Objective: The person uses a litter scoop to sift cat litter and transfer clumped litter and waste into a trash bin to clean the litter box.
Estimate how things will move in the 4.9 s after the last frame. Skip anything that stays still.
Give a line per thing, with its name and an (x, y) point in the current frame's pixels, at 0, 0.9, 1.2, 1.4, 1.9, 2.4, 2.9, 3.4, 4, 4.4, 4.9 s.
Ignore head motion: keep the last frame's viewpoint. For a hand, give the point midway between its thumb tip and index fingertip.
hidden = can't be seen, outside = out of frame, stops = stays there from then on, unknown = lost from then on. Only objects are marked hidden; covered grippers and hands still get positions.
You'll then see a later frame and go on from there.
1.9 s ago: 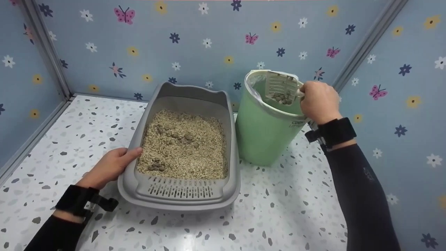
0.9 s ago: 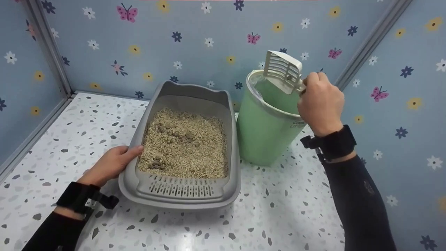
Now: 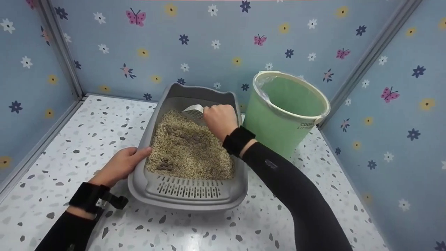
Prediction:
beige slotted litter scoop: (195, 114) (177, 119) (173, 124) (173, 132) (167, 148) (190, 121) (194, 145) (174, 158) (203, 146) (206, 152) (178, 161)
right hand: (207, 112) (187, 118) (184, 122) (186, 128) (183, 142) (201, 119) (192, 127) (177, 139) (194, 126) (199, 131) (177, 139)

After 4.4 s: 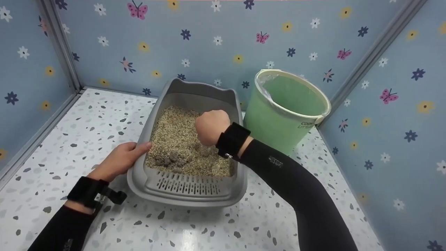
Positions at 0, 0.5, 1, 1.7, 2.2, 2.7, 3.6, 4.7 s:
beige slotted litter scoop: (206, 149) (178, 157) (169, 137) (193, 128) (192, 138) (194, 139) (202, 143) (202, 143)
right hand: (200, 127) (178, 135) (180, 131) (208, 124) (209, 146) (206, 150) (243, 136) (239, 142)

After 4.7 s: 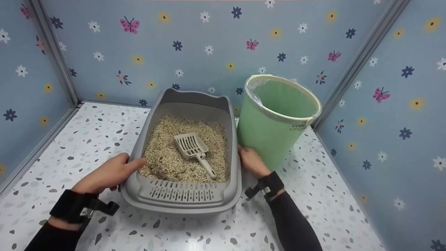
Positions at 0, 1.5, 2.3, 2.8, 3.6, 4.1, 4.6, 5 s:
gray plastic litter box: (185, 153) (175, 154) (169, 156) (168, 156) (167, 155) (169, 154) stops
left hand: (137, 160) (110, 162) (97, 153) (90, 162) (103, 169) (98, 153) (101, 165) (98, 154)
right hand: (233, 147) (226, 154) (222, 162) (232, 148) (236, 149) (235, 163) (238, 156) (238, 165)

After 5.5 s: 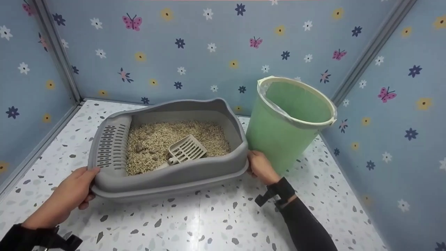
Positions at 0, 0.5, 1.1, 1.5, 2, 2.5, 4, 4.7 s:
left hand: (95, 166) (96, 155) (95, 154) (99, 147) (97, 144) (100, 142) (130, 142) (131, 137)
right hand: (242, 153) (240, 163) (240, 154) (240, 160) (240, 155) (241, 152) (242, 157) (239, 162)

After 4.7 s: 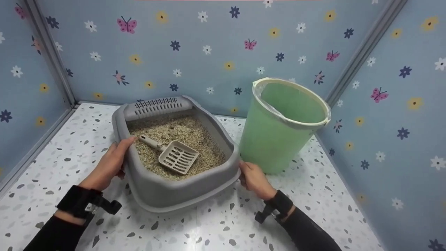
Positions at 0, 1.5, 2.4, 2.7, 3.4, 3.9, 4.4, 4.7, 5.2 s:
right hand: (236, 164) (226, 152) (234, 156) (228, 128) (183, 129) (172, 139) (171, 142) (173, 143) (169, 147)

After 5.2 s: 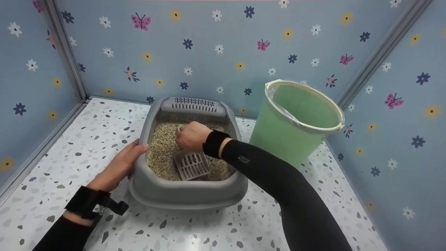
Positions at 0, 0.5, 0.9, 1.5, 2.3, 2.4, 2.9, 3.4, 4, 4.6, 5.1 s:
beige slotted litter scoop: (192, 163) (192, 163) (192, 163) (194, 157) (193, 118) (192, 116) (195, 119) (195, 120) (202, 125) (204, 135) (204, 124)
right hand: (178, 145) (181, 144) (188, 143) (200, 132) (207, 111) (208, 114) (210, 123) (204, 124) (213, 127) (218, 131) (215, 124)

